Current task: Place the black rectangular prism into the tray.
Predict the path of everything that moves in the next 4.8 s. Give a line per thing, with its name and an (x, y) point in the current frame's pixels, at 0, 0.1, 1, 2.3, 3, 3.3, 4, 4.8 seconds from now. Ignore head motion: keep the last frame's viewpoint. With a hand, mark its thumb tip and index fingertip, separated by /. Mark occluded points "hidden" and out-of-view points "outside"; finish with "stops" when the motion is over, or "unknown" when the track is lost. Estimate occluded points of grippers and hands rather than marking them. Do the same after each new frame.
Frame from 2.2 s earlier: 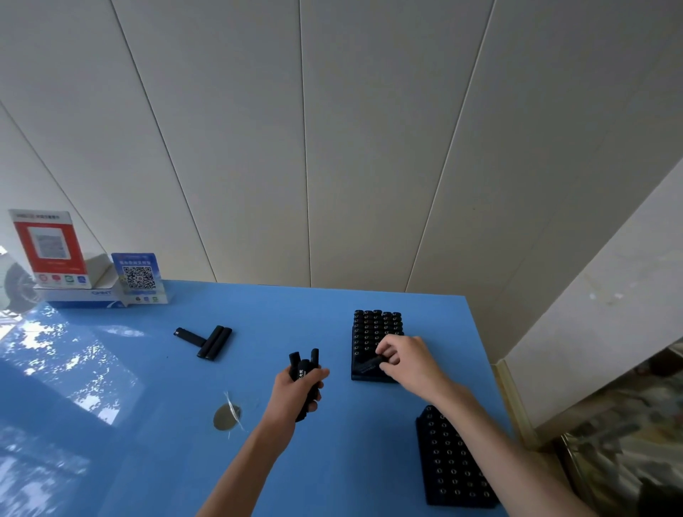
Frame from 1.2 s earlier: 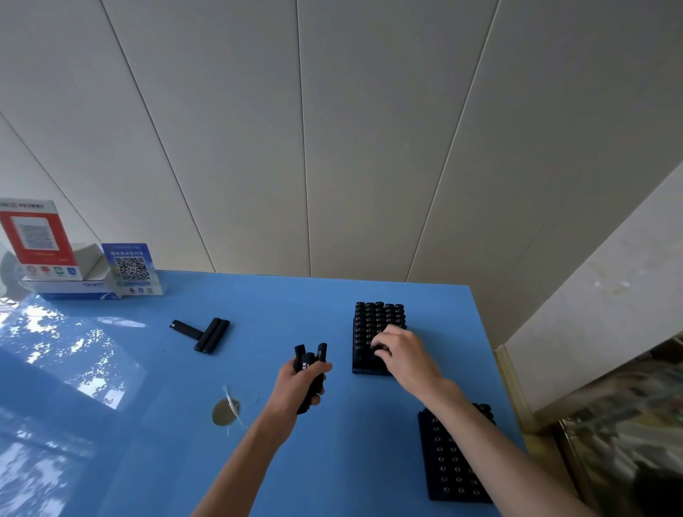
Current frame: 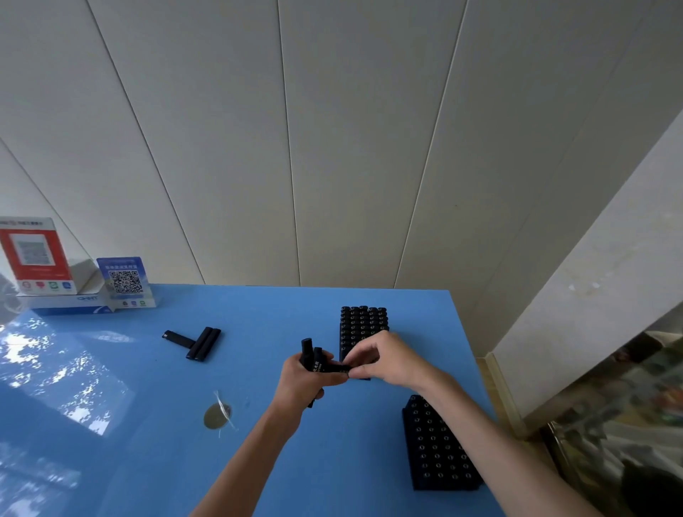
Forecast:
black lighter: (338, 368) (354, 377) (373, 352) hidden hidden hidden hidden hidden
black lighter: hidden hidden hidden (335, 364) (358, 367) (367, 362) (386, 348) (383, 352)
black lighter: (311, 364) (308, 365) (293, 379) (316, 377) (326, 376) (312, 373) stops
left hand: (347, 378)/(331, 364) (344, 377)/(328, 365) (317, 371)/(306, 372) (332, 365)/(338, 367) (349, 359)/(351, 365) (335, 352)/(328, 366) (320, 368)/(321, 367) (320, 367)/(320, 366)
right hand: (350, 374)/(345, 366) (356, 380)/(347, 371) (370, 356)/(370, 347) (359, 357)/(353, 349) (363, 384)/(368, 370) (365, 367)/(371, 361) (387, 352)/(385, 345) (378, 354)/(379, 351)

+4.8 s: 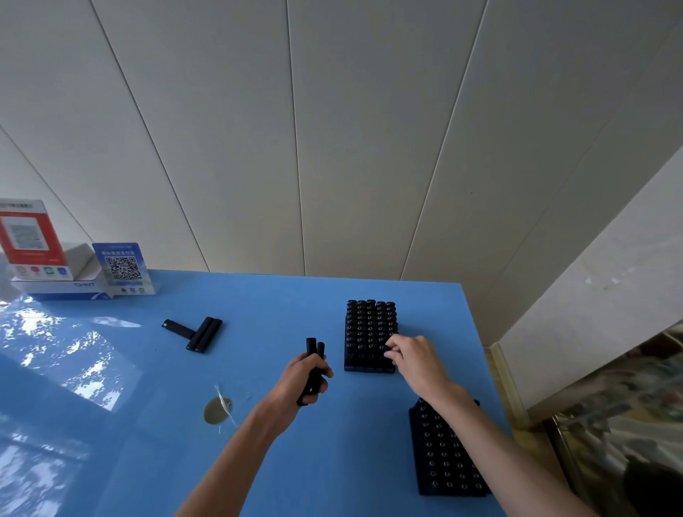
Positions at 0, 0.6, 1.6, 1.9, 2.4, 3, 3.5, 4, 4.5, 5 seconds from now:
black lighter: (312, 348) (337, 346) (395, 341) (410, 330) (405, 349) (398, 351) hidden hidden hidden hidden
black lighter: hidden hidden (319, 354) (321, 352) (317, 354) (320, 356) (336, 362) (346, 359) (365, 350) (356, 352)
black lighter: (313, 375) (317, 359) (304, 365) (306, 362) (303, 365) (305, 365) (304, 363) (297, 355) (283, 371) (285, 370)
left hand: (325, 366)/(324, 364) (348, 355)/(346, 359) (320, 359)/(331, 364) (322, 357)/(333, 361) (318, 359)/(329, 363) (320, 359)/(329, 363) (330, 367)/(330, 366) (336, 364)/(322, 356) (305, 366)/(297, 373) (305, 368)/(292, 371)
right hand: (385, 351)/(387, 348) (370, 348)/(365, 337) (389, 350)/(392, 345) (401, 332)/(404, 344) (403, 355)/(399, 347) (395, 359)/(399, 351) (389, 345)/(385, 340) (337, 373)/(340, 366) (357, 356)/(354, 358) (355, 360)/(354, 358)

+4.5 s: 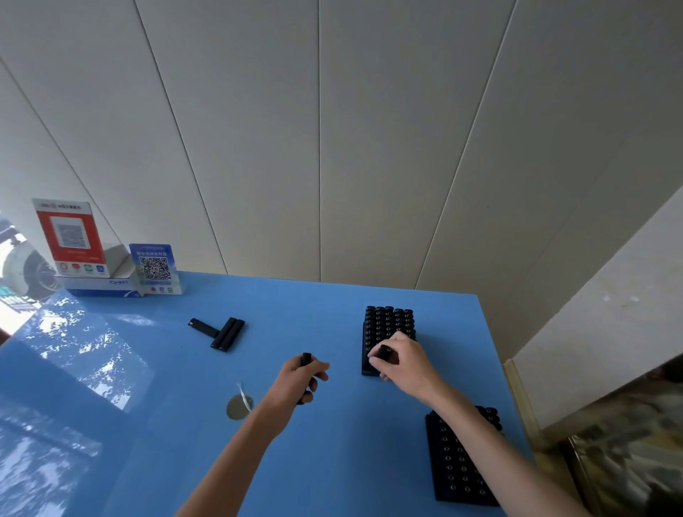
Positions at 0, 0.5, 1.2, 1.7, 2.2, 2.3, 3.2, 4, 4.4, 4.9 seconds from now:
black lighter: (384, 354) (375, 355) (372, 361) (373, 359) hidden hidden hidden hidden hidden hidden
black lighter: (305, 370) (306, 369) (311, 367) (316, 360) (342, 363) (343, 362) (378, 367) (388, 356) stops
left hand: (326, 366)/(319, 373) (326, 369)/(313, 371) (320, 356)/(331, 362) (320, 370)/(329, 367) (347, 371)/(347, 367) (353, 371)/(352, 367) (356, 369)/(356, 357) (330, 366)/(330, 349) (329, 365)/(329, 348) (333, 358)/(331, 340)
right hand: (376, 358)/(373, 361) (374, 364)/(373, 361) (375, 360)/(380, 354) (371, 357)/(370, 352) (358, 349)/(355, 353) (355, 357)/(353, 358) (377, 367)/(374, 356) (387, 359)/(385, 352) stops

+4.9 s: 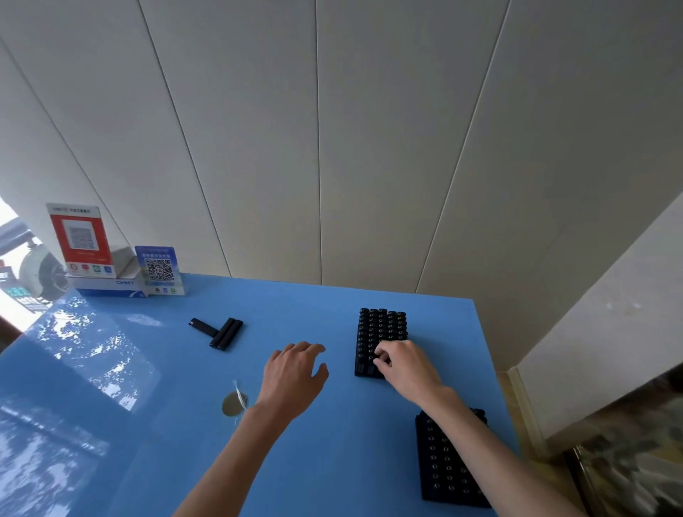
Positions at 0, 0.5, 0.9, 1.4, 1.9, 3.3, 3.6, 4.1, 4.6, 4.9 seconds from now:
black lighter: (232, 335) (232, 335) (232, 335) (232, 335) (232, 335) (232, 335) (232, 335) (232, 328) (197, 325) (198, 364)
black lighter: (222, 333) (222, 333) (222, 333) (222, 333) (222, 333) (222, 333) (217, 337) (171, 329) (137, 320) (152, 343)
black lighter: (204, 327) (204, 327) (204, 327) (204, 327) (204, 327) (214, 334) (209, 339) (165, 333) (127, 324) (141, 345)
left hand: (324, 357)/(323, 340) (301, 376)/(302, 359) (212, 443)/(222, 422) outside/(22, 499) outside/(20, 430) (213, 332)/(237, 319) (207, 343)/(219, 327) (170, 336)/(165, 330) (142, 328)/(147, 334) (155, 352)/(155, 353)
right hand: (376, 359)/(376, 354) (339, 360)/(337, 350) (282, 398)/(282, 386) (175, 491)/(187, 470) (165, 439)/(174, 432) (239, 356)/(247, 353) (237, 342)/(246, 340) (237, 340)/(239, 336) (203, 330)/(202, 328) (203, 366)/(204, 373)

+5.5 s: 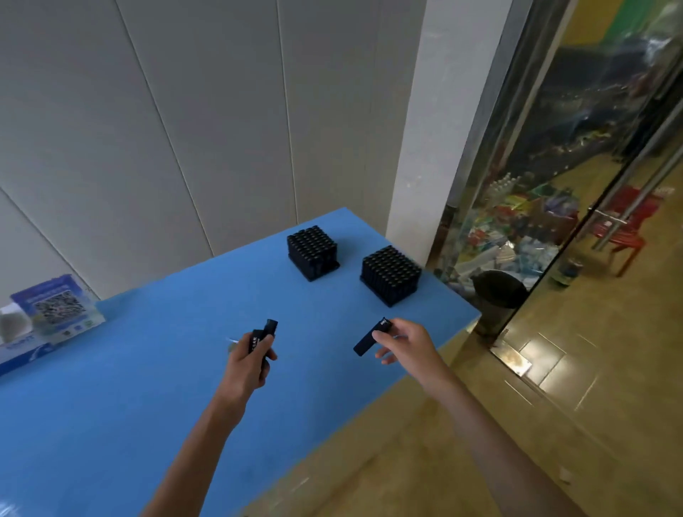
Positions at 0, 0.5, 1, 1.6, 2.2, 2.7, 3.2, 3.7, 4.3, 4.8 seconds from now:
black lighter: (372, 337) (404, 312) (373, 265) (344, 259) (331, 257) (328, 259) hidden hidden hidden hidden
black lighter: (268, 332) (317, 323) (312, 279) (306, 272) (304, 262) (303, 262) (315, 256) (331, 247) (337, 245) (336, 250)
black lighter: (256, 343) (308, 334) (306, 288) (302, 279) (300, 269) (298, 269) (305, 263) (314, 256) (306, 266) (296, 269)
left hand: (270, 337)/(272, 344) (315, 328)/(319, 333) (310, 284)/(314, 290) (305, 278)/(309, 283) (302, 268)/(307, 273) (301, 270)/(304, 272) (312, 263)/(310, 270) (320, 254)/(323, 260) (308, 268)/(312, 268) (298, 271)/(298, 270)
right hand: (376, 333)/(375, 337) (407, 306)/(405, 303) (373, 259)/(376, 254) (349, 251)/(349, 251) (331, 255)/(330, 253) (326, 258)/(334, 259) (325, 247)/(330, 251) (339, 248)/(328, 244) (342, 245)/(339, 242) (336, 254)/(331, 251)

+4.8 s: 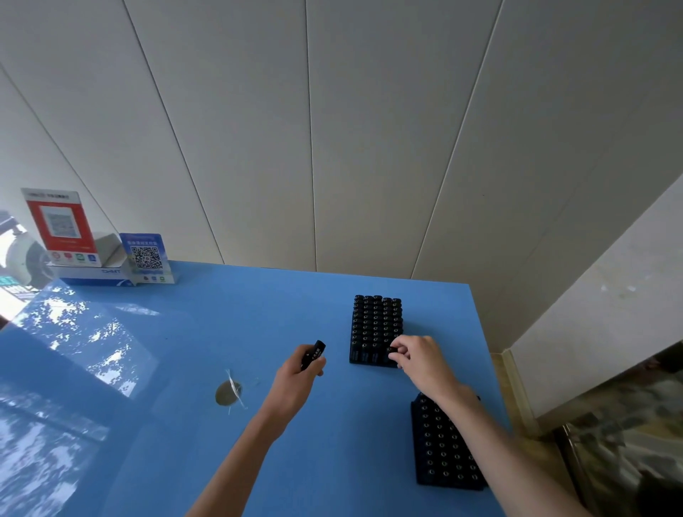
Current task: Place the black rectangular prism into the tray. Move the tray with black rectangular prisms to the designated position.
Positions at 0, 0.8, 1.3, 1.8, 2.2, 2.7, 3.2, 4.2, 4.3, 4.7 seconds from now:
black lighter: (313, 355) (351, 356) (375, 363) (406, 348) (402, 349) (401, 352) hidden hidden hidden hidden
left hand: (320, 356)/(323, 353) (359, 367)/(352, 364) (364, 369)/(365, 362) (330, 360)/(333, 350) (326, 357)/(329, 346) (321, 357)/(324, 345) (306, 359)/(307, 343) (341, 401)/(347, 387) (353, 412)/(357, 395) (384, 454)/(382, 434)
right hand: (391, 355)/(390, 346) (370, 349)/(367, 346) (375, 362)/(375, 355) (407, 351)/(406, 346) (402, 354)/(401, 345) (400, 354)/(398, 348) (403, 353)/(405, 348) (485, 418)/(481, 405) (499, 425)/(495, 412) (510, 460)/(502, 438)

